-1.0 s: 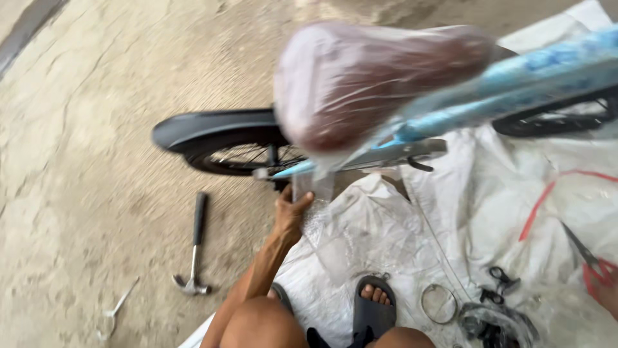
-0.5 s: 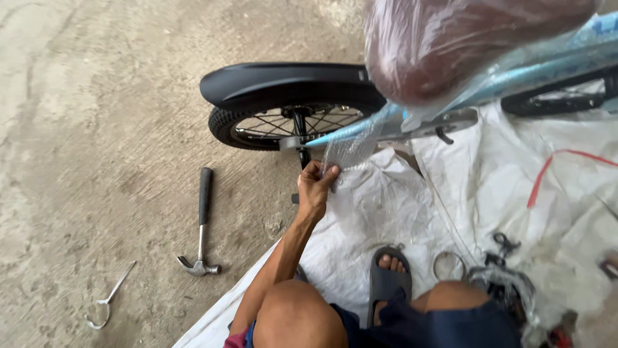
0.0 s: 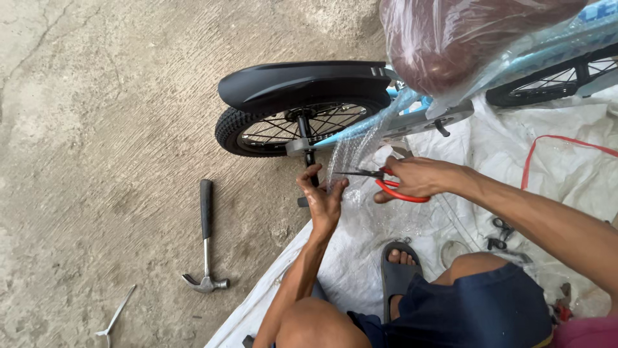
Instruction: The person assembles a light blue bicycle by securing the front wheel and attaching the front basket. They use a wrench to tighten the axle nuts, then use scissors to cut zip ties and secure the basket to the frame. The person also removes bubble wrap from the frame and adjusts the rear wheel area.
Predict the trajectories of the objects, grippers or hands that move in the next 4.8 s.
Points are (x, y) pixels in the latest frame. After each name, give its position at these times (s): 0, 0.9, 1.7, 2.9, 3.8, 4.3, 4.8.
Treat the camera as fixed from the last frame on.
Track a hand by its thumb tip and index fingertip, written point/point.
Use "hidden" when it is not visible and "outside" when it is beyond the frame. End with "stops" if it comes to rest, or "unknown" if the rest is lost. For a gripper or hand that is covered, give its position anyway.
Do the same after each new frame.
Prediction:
red-handled scissors: (382, 178) (463, 260) stops
long bubble wrap strip: (354, 151) (349, 147) (363, 140) (364, 131) (355, 130) (348, 130) (347, 131)
left hand: (344, 180)/(314, 170) (330, 165)/(336, 156) (351, 136)/(356, 119) (331, 143)/(351, 132) (333, 152)/(340, 142) (331, 149)/(337, 141) (322, 148)/(324, 144)
right hand: (375, 202)/(394, 171) (360, 129)/(367, 145) (366, 150)/(385, 129) (369, 160)/(354, 136) (373, 146)/(349, 136) (369, 143)/(348, 131) (362, 159)/(345, 140)

